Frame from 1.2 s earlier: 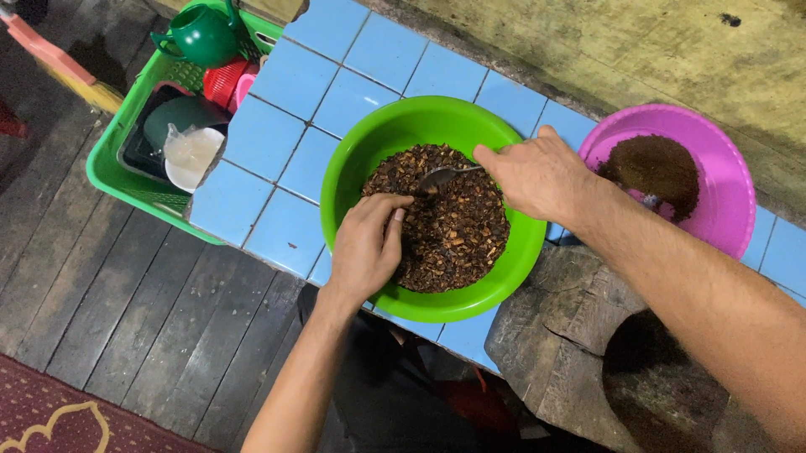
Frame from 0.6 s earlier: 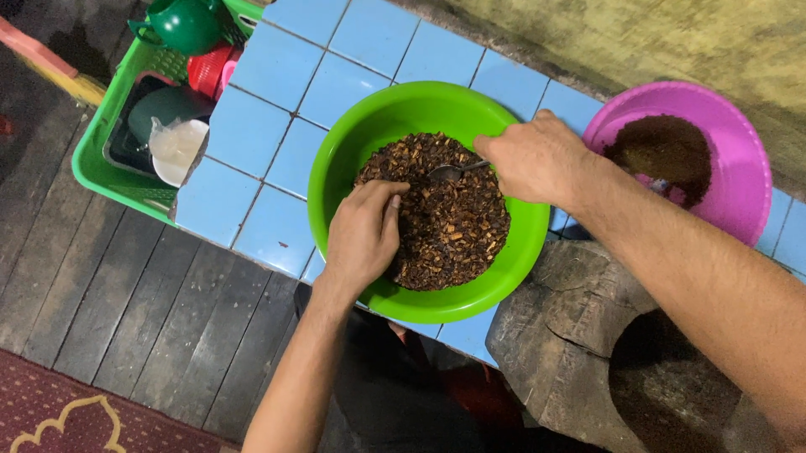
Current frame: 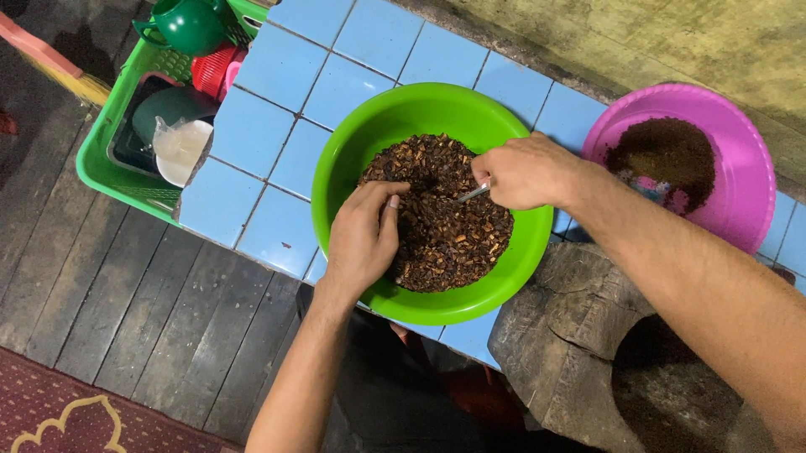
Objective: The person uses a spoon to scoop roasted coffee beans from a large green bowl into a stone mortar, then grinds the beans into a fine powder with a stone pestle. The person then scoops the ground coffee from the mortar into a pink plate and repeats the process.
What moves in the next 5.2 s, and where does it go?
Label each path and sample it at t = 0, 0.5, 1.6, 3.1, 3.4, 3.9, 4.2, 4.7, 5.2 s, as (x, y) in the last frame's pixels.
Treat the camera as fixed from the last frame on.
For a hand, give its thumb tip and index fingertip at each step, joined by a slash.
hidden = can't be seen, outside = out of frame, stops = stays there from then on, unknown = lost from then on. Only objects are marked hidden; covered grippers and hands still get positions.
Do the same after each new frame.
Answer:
metal spoon: (469, 195) (473, 201) (513, 227) (757, 380) (732, 367) (736, 363) (737, 363) (768, 347) (743, 343)
spoonful of roasted coffee beans: hidden hidden (461, 241) (698, 366) (680, 350) (682, 352) (688, 350) (724, 334) (690, 334)
left hand: (390, 197)/(410, 189) (384, 198)/(402, 188) (389, 224)/(437, 187) (602, 274)/(657, 269) (641, 276)/(667, 273) (682, 251)/(701, 240) (668, 238)/(684, 232) stops
right hand: (490, 182)/(482, 186) (501, 180)/(495, 198) (561, 203)/(559, 218) outside (801, 379)/(782, 383) outside/(792, 387) outside/(798, 388) outside outside

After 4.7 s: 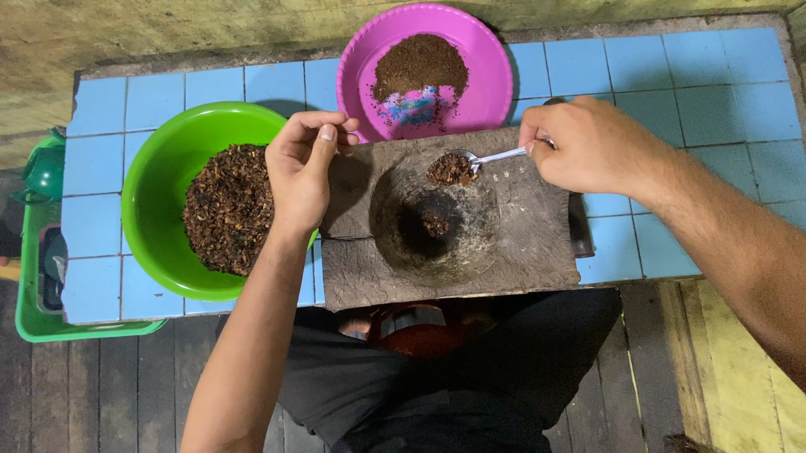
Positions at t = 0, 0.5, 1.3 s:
metal spoon: (479, 161) (452, 168) (457, 176)
spoonful of roasted coffee beans: (450, 170) (423, 184) (434, 221)
right hand: (537, 139)/(535, 153) (509, 145)/(505, 157) (518, 165)/(518, 165)

